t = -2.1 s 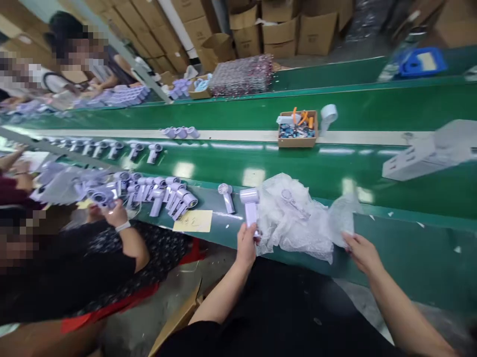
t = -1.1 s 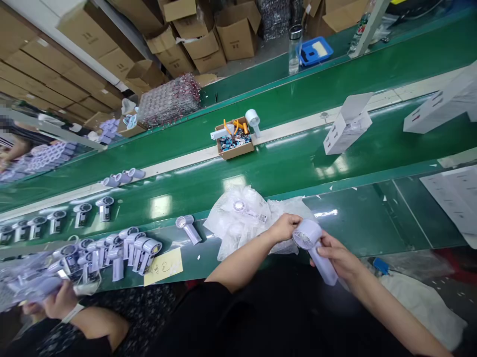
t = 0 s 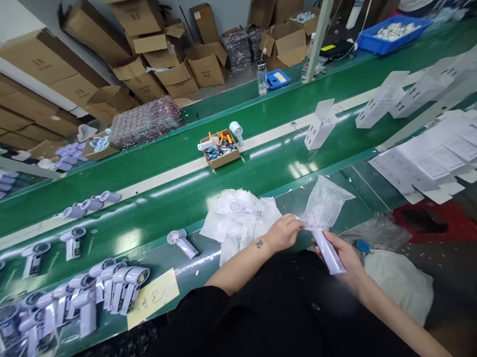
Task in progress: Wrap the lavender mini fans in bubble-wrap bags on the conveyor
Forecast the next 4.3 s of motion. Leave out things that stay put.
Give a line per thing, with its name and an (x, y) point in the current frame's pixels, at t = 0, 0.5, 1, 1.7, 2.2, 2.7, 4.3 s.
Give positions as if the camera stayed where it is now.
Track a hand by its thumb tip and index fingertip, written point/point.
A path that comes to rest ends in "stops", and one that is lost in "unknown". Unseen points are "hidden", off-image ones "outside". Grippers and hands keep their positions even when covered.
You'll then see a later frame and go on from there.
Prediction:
lavender mini fan: (324, 243) (335, 252) (348, 211) (346, 201) (340, 189) (332, 188) hidden
lavender mini fan: (183, 243) (183, 243) (183, 243) (183, 243) (183, 243) (183, 243) (196, 239)
bubble-wrap bag: (325, 204) (306, 219) (350, 209) (343, 200) (334, 188) (327, 188) hidden
white product box: hidden hidden hidden (411, 163) (348, 206) (325, 202) (261, 168)
left hand: (302, 232)/(306, 233) (330, 238)/(326, 236) (339, 200)/(334, 196) (330, 188)/(325, 195) (317, 180)/(310, 183) (308, 179)/(303, 181) (205, 243)/(211, 246)
right hand: (321, 233)/(323, 234) (332, 237)/(334, 244) (367, 211)/(367, 220) (426, 173)/(433, 181) (337, 207)/(336, 201) (328, 202)/(328, 187) (275, 209)/(277, 208)

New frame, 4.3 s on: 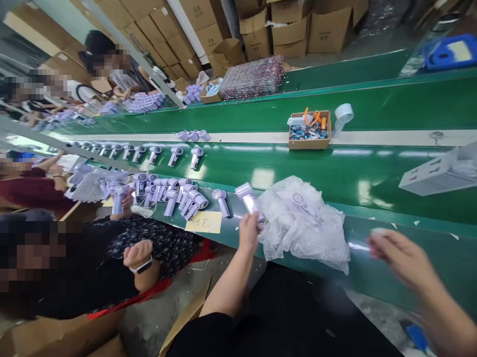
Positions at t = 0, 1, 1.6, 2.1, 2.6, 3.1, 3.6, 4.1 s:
lavender mini fan: (249, 201) (288, 271) (336, 267) (340, 264) (316, 275) (349, 306) (407, 304) (416, 318)
bubble-wrap bag: hidden (270, 225) (287, 245) (309, 233) (305, 233) (359, 226) (419, 233) (394, 247)
left hand: (260, 212)/(262, 218) (269, 237)/(271, 238) (274, 213)/(273, 214) (301, 243)/(300, 239) (298, 230)/(301, 235) (341, 277)/(348, 277) (386, 258)/(391, 253) (422, 296)/(427, 297)
right hand: (361, 233)/(356, 231) (286, 272)/(279, 252) (336, 266)/(327, 248) (343, 261)/(336, 253) (310, 269)/(308, 253) (355, 283)/(355, 274) (420, 288)/(419, 275) (428, 300)/(427, 292)

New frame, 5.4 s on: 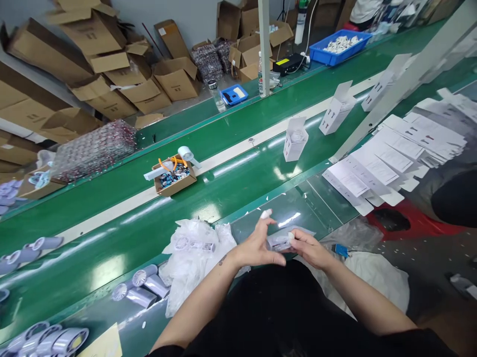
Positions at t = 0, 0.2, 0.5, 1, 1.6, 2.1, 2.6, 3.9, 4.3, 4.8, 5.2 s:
lavender mini fan: (282, 241) (288, 228) (275, 224) (265, 221) (265, 230) hidden hidden hidden hidden hidden hidden
lavender mini fan: (151, 281) (151, 281) (151, 281) (151, 281) (151, 281) (151, 281) (148, 285) (259, 248) (248, 277) (256, 298) (272, 274)
bubble-wrap bag: (282, 240) (290, 226) (274, 224) (262, 221) (264, 229) hidden hidden hidden hidden hidden hidden
bubble-wrap bag: hidden hidden hidden hidden hidden hidden hidden (222, 260) (211, 267) (223, 252) (261, 238)
white product box: (346, 188) (346, 188) (346, 188) (277, 234) (276, 219) (308, 135) stops
left hand: (283, 257)/(281, 227) (285, 239)/(286, 231) (265, 226)/(266, 226) (247, 228)/(249, 221) (269, 245)/(269, 232) (168, 271)/(176, 270) (147, 289)/(160, 295) (219, 270)/(220, 264) (210, 274)/(215, 269) (238, 308)/(242, 298) (247, 275)/(249, 278)
right hand: (291, 241)/(287, 244) (318, 212)/(319, 211) (348, 193)/(355, 199) (281, 238)/(285, 226) (270, 244)/(272, 233) unknown

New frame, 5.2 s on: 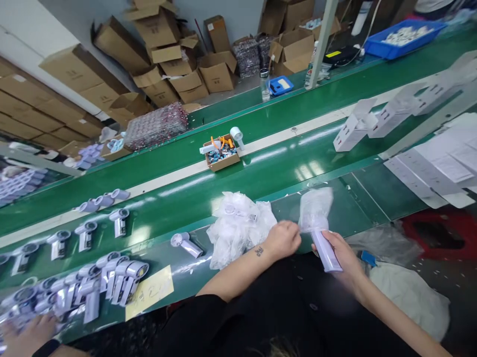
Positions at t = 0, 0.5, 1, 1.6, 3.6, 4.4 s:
lavender mini fan: (323, 244) (362, 223) (359, 195) (344, 172) hidden hidden
lavender mini fan: (186, 244) (186, 244) (186, 244) (186, 244) (200, 239) (271, 263)
bubble-wrap bag: (315, 209) (356, 220) (358, 198) (339, 172) hidden hidden
white product box: hidden (419, 173) (419, 173) (341, 200) (354, 124) (354, 124)
left hand: (301, 239)/(302, 241) (341, 217)/(340, 224) (349, 197)/(347, 194) (325, 163)/(313, 167) (202, 241)/(206, 250) (230, 278)/(221, 272)
right hand: (321, 232)/(324, 235) (374, 220)/(369, 222) (445, 171)/(459, 178) (350, 197)/(351, 189) (269, 227)/(271, 225) (262, 262)/(261, 259)

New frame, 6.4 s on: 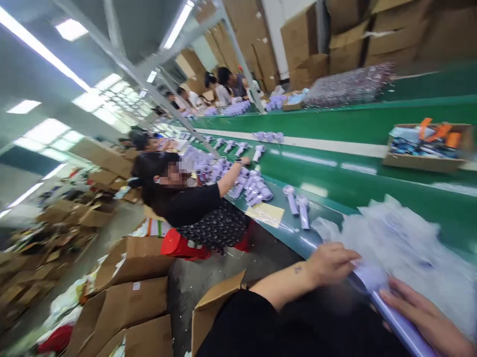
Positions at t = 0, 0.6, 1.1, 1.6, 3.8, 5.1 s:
lavender mini fan: (388, 305) outside hidden outside hidden hidden
lavender mini fan: (291, 199) (291, 199) (291, 199) (291, 199) (291, 199) (455, 335)
bubble-wrap bag: (358, 253) outside hidden outside hidden hidden
left hand: (356, 269)/(362, 265) outside outside outside (297, 206)/(297, 210) (383, 266)/(379, 252)
right hand: (381, 289)/(370, 272) outside unknown

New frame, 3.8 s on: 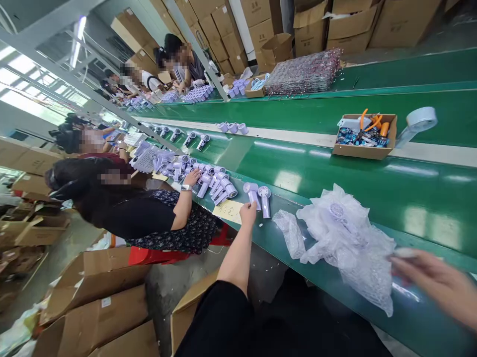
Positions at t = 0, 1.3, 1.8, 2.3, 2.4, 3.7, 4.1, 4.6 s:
lavender mini fan: (253, 194) (369, 303) (410, 334) (456, 348) (451, 353) hidden outside (461, 344)
bubble-wrap bag: hidden (325, 248) (404, 274) outside outside outside outside outside
left hand: (257, 202)/(258, 206) (319, 258)/(317, 245) (431, 303)/(423, 296) outside/(476, 288) outside outside outside outside

